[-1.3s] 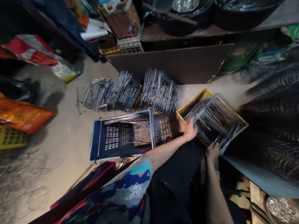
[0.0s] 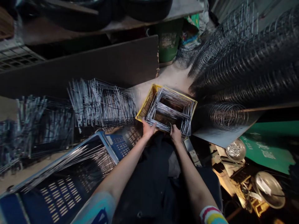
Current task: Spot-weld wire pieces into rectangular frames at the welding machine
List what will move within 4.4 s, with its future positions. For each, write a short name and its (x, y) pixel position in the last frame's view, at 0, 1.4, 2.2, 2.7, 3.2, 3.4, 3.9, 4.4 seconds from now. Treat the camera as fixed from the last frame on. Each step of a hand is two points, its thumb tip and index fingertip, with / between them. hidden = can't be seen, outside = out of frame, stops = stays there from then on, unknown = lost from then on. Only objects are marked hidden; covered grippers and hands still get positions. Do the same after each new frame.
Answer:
small bundle of rectangular wire frames: (75, 165) (73, 176) (75, 171) (74, 184) (81, 182) (83, 183) outside hidden
left hand: (157, 123)/(148, 118) (60, 179)/(63, 173) (69, 173)/(65, 163) (79, 188)/(74, 186) (80, 187)/(79, 182) (74, 199)/(72, 197) outside unknown

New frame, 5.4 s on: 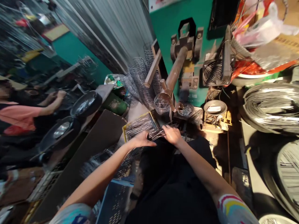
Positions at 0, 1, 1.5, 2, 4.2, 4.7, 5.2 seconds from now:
small bundle of rectangular wire frames: (154, 134) hidden hidden (149, 168) (152, 169) stops
rectangular wire frame: hidden hidden hidden (156, 154) hidden hidden (159, 159)

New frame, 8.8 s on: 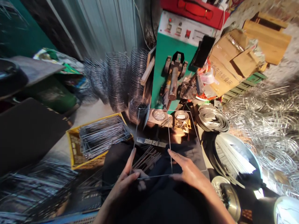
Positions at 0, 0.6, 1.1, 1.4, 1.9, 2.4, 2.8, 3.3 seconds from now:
rectangular wire frame: (166, 143) (167, 143) (166, 124) (164, 101) (162, 95) stops
straight wire rod: (170, 144) (171, 144) (170, 126) (165, 98) (163, 93) stops
left hand: (141, 171)/(134, 152) (144, 172)/(135, 152) (146, 147)/(139, 131) (147, 116)/(144, 105) (147, 110)/(140, 101) (148, 111)/(144, 102) (147, 111)/(142, 102) (147, 110)/(141, 101)
right hand: (174, 177)/(169, 150) (173, 177)/(170, 151) (170, 150)/(170, 132) (171, 116)/(173, 108) (170, 109)/(172, 104) (167, 103)/(169, 108) (163, 102)/(168, 106) (163, 101)/(168, 106)

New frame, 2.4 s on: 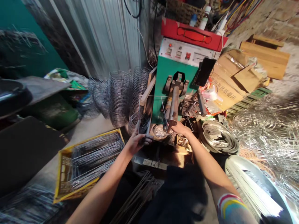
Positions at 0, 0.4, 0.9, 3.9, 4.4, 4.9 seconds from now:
rectangular wire frame: (162, 116) (161, 116) (160, 116) hidden hidden (170, 152)
straight wire rod: (164, 113) (163, 113) (163, 113) hidden hidden (174, 151)

